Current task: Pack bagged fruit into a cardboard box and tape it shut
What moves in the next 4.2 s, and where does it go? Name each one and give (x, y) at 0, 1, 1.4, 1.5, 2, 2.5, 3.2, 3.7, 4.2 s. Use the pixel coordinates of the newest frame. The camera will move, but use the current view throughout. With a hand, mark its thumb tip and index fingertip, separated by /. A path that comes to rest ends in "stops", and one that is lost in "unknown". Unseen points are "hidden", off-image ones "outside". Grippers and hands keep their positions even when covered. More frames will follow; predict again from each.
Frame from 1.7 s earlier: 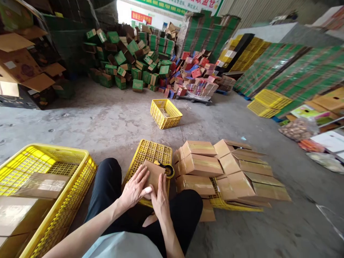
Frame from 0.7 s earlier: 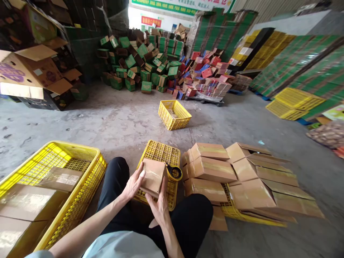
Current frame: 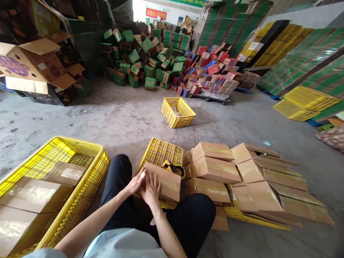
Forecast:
taped brown cardboard box: (161, 184) (159, 182) (159, 184) (159, 184) (159, 185) (159, 184) (160, 183) (160, 185) (154, 177)
left hand: (144, 174)/(147, 169) (164, 192)/(164, 177) (156, 197)/(156, 179) (154, 195)/(153, 178) (156, 207)/(158, 187) (154, 198)/(156, 181) (147, 177)/(143, 166) (149, 171)/(146, 168) (143, 162)/(142, 153)
right hand: (142, 184)/(146, 172) (163, 187)/(168, 177) (157, 194)/(164, 182) (157, 195)/(164, 182) (159, 199)/(158, 185) (158, 195)/(160, 183) (172, 188)/(178, 184) (181, 184)/(170, 187) (172, 177)/(169, 173)

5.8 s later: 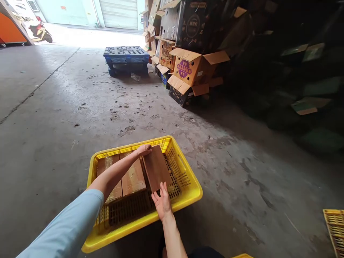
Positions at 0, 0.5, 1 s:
taped brown cardboard box: (156, 168) (154, 165) (154, 176)
right hand: (163, 183)/(167, 179) (160, 185)/(162, 186) (169, 203)/(166, 192)

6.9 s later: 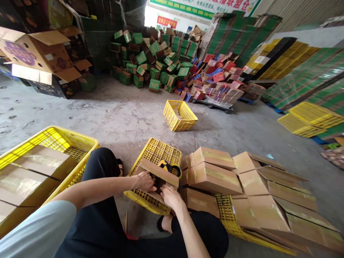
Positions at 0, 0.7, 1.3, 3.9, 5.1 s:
yellow fruit in spotted bag: hidden (153, 179) (153, 179) (153, 179) (162, 181)
left hand: (157, 189)/(149, 189) (148, 182)/(153, 163) (147, 182)/(145, 164) (146, 180)/(147, 182) (151, 181)/(152, 175)
right hand: (163, 194)/(158, 190) (171, 183)/(174, 169) (167, 180)/(173, 169) (152, 188)/(148, 183) (161, 184)/(163, 177)

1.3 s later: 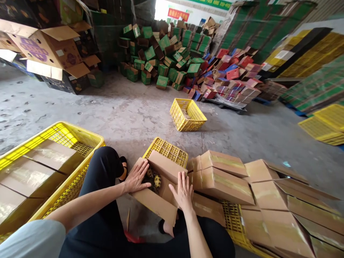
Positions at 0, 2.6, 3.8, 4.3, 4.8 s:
yellow fruit in spotted bag: (157, 181) (156, 181) (166, 185) (164, 188) hidden
left hand: (151, 185)/(150, 165) (149, 182)/(150, 184) (154, 183)/(156, 177) (153, 178)/(162, 166) (152, 179)/(160, 167)
right hand: (172, 183)/(178, 172) (156, 191)/(152, 185) (165, 187)/(167, 179) (172, 179)/(175, 172) (162, 184)/(160, 177)

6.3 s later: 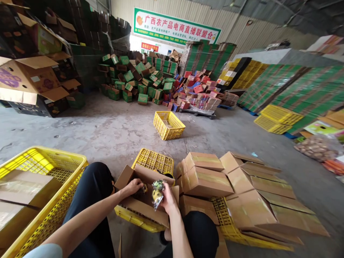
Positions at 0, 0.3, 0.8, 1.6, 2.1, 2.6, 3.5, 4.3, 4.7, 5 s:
yellow fruit in spotted bag: (157, 197) (158, 201) (149, 192) (147, 186) (149, 186) (153, 182) (152, 179) (152, 183) (151, 183) (151, 186)
yellow fruit in spotted bag: (144, 188) (144, 185) (140, 184) (142, 181) hidden hidden hidden hidden hidden hidden
left hand: (145, 185)/(141, 187) (144, 179)/(141, 183) (140, 180)/(141, 177) (144, 184)/(146, 180) (143, 178)/(146, 175) (150, 189)/(154, 177) (146, 177)/(150, 178) (146, 179)/(150, 176) (147, 188)/(151, 179) (148, 186)/(150, 183)
right hand: (163, 180)/(156, 185) (170, 183)/(159, 187) (156, 182)/(151, 183) (150, 188)/(151, 177) (151, 188)/(155, 175) (158, 182)/(159, 178) (161, 179)/(160, 182) (159, 188)/(165, 175) (157, 187)/(157, 182) (154, 190)/(154, 183)

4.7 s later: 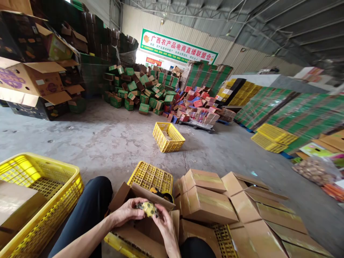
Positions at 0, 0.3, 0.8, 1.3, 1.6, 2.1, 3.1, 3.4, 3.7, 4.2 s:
yellow fruit in spotted bag: (148, 209) (147, 212) (152, 209) (147, 214) (144, 219) (148, 210) (152, 210) (154, 208) (150, 208) (149, 209)
left hand: (143, 214)/(147, 202) (144, 211)/(146, 206) (145, 212)/(150, 198) (145, 210)/(150, 209) (145, 214)/(149, 210) (144, 206)/(146, 205) (145, 205)/(150, 207) (144, 215)/(151, 204) (145, 208)/(149, 207) (145, 207)/(148, 208)
right hand: (154, 214)/(154, 206) (151, 217)/(151, 207) (159, 210)/(156, 203) (150, 216)/(151, 205) (153, 212)/(152, 204) (156, 211)/(153, 211) (155, 212)/(155, 203) (158, 208)/(158, 202) stops

